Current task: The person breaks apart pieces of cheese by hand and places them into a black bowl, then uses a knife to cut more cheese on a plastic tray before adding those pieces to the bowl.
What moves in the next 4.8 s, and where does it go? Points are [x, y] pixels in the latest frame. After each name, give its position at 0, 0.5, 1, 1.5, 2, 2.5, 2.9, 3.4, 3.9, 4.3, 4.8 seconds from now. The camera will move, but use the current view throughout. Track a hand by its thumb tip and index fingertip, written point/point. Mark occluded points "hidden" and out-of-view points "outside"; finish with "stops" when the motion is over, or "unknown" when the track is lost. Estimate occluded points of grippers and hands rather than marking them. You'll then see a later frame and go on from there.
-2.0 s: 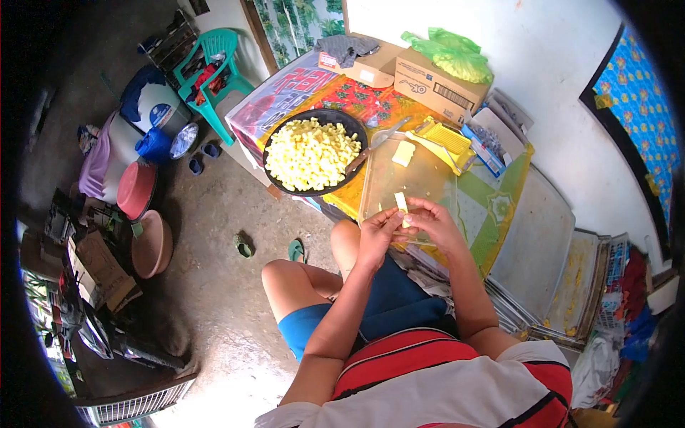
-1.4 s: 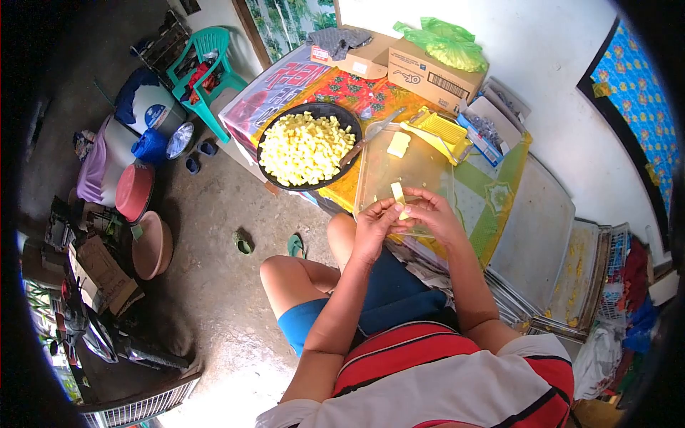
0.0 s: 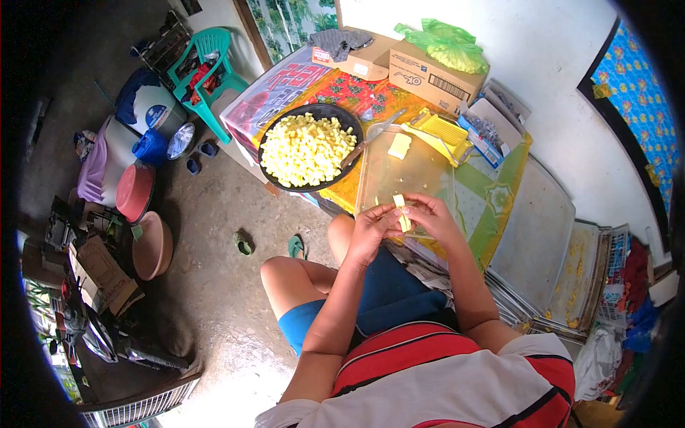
pale yellow cheese stick: [402, 212] [403, 214] [400, 217] [404, 221] [403, 216] [382, 207] [388, 206] [402, 208] [402, 212] [407, 206] [408, 209]
left hand: [397, 212]/[401, 208] [396, 212]/[401, 210] [394, 206]/[399, 210] [397, 209]/[401, 214] [392, 208]/[399, 214] [369, 202]/[380, 198] [381, 205]/[389, 198] [386, 205]/[389, 203] [384, 206]/[391, 211] [373, 207]/[382, 199] [393, 211]/[395, 213]
right hand: [405, 210]/[400, 198] [406, 212]/[401, 200] [403, 214]/[398, 201] [405, 207]/[398, 206] [409, 202]/[400, 204] [423, 203]/[429, 194] [398, 209]/[394, 203] [404, 213]/[402, 207] [405, 215]/[402, 210] [408, 210]/[405, 203] [405, 214]/[402, 208]

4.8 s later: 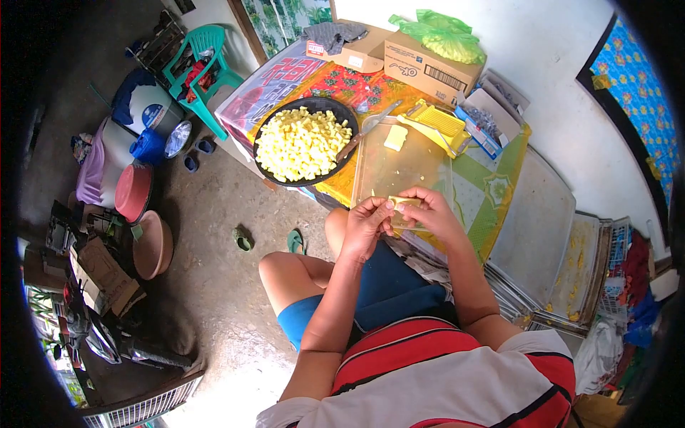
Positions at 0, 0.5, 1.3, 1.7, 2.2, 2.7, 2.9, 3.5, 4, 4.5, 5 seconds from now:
handful of small cheese pieces: [375, 204] [376, 203] hidden hidden [377, 214] [375, 213] [374, 213] [371, 212] [376, 219] stops
left hand: [388, 204]/[391, 206] [371, 202]/[380, 192] [382, 201]/[385, 202] [384, 203]/[387, 208] [369, 198]/[385, 200] [392, 206]/[391, 203] [389, 206]/[391, 203] [363, 199]/[375, 194] [377, 200]/[385, 202] [388, 206]/[391, 203] [371, 200]/[385, 200]

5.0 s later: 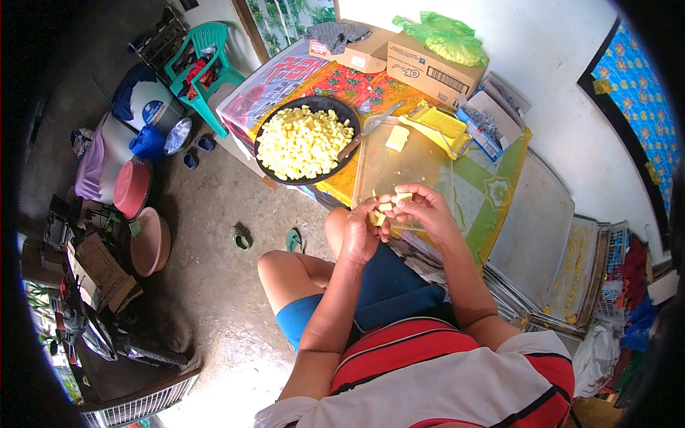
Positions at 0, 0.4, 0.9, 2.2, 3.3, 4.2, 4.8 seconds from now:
left hand: [373, 199]/[387, 200] [379, 204]/[384, 200] [373, 200]/[380, 201] [383, 203]/[388, 205] [378, 200]/[383, 199] [373, 200]/[383, 199] [361, 183]/[366, 191]

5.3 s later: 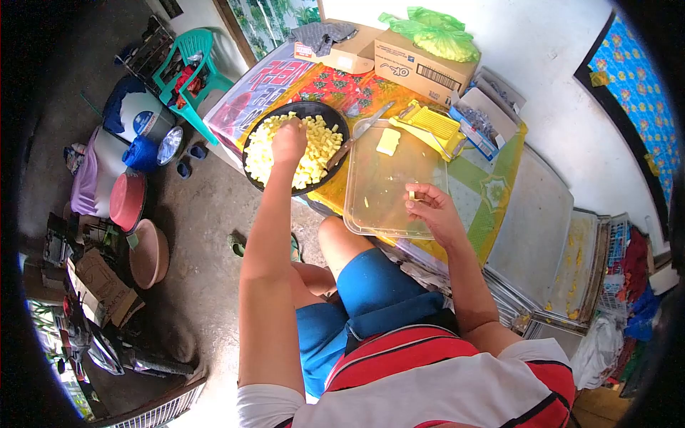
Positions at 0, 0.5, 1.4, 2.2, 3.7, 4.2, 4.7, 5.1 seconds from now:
pale yellow cheese stick: [412, 195] [408, 199] [388, 210] [388, 218] [388, 223] [387, 223] [387, 219] [384, 217]
left hand: [304, 128]/[300, 124] [299, 133]/[295, 122] [383, 220]/[385, 207] [379, 221]/[387, 214] [377, 225]/[382, 223] [376, 223]/[382, 224] [383, 230]/[386, 220] [382, 226]/[384, 220]
right hand: [411, 202]/[407, 189] [413, 200]/[408, 188] [391, 220]/[388, 205] [392, 222]/[388, 208] [395, 223]/[390, 199] stops

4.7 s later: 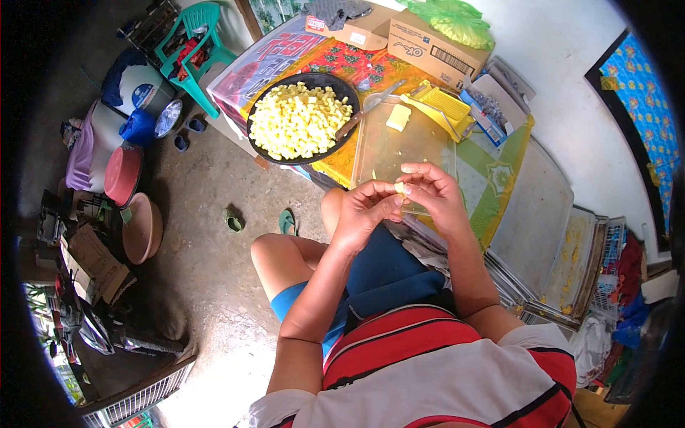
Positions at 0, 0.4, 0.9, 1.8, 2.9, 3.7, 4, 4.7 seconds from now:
left hand: [397, 199]/[400, 189] [396, 195]/[398, 190] [378, 192]/[384, 194] [327, 179]/[334, 181] [368, 141]/[370, 143] [403, 130]/[403, 132] [406, 129]/[407, 130] [408, 127]/[409, 126]
right hand: [408, 188]/[404, 168] [407, 189]/[403, 169] [406, 180]/[401, 164] [355, 115]/[352, 106] [386, 132]/[383, 128] [422, 123]/[415, 120] stops

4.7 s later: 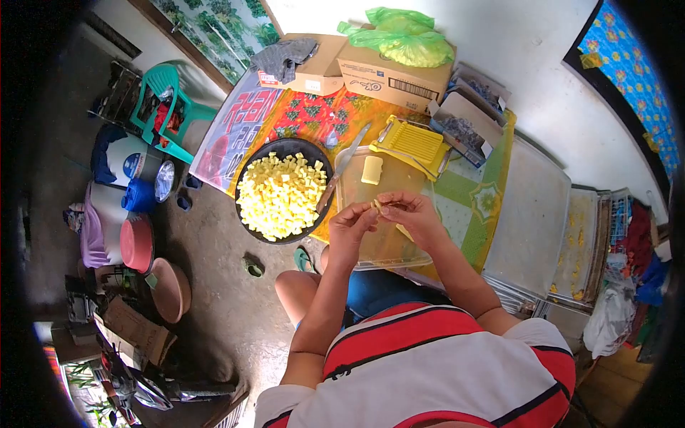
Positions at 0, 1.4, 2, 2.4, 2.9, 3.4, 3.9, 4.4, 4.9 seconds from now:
left hand: [373, 212]/[375, 207] [347, 233]/[361, 230] [342, 239]/[356, 236] [341, 241]/[350, 241] [336, 236]/[347, 239] [368, 247]/[361, 245] [374, 253]/[366, 248] [367, 252]/[362, 242] [366, 253]/[360, 245]
right hand: [386, 209]/[381, 199] [366, 233]/[354, 223] [358, 238]/[348, 228] [351, 242]/[341, 236] [348, 239]/[339, 233] [388, 239]/[383, 218] [408, 241]/[407, 223] [414, 228]/[416, 217] [405, 242]/[408, 221]

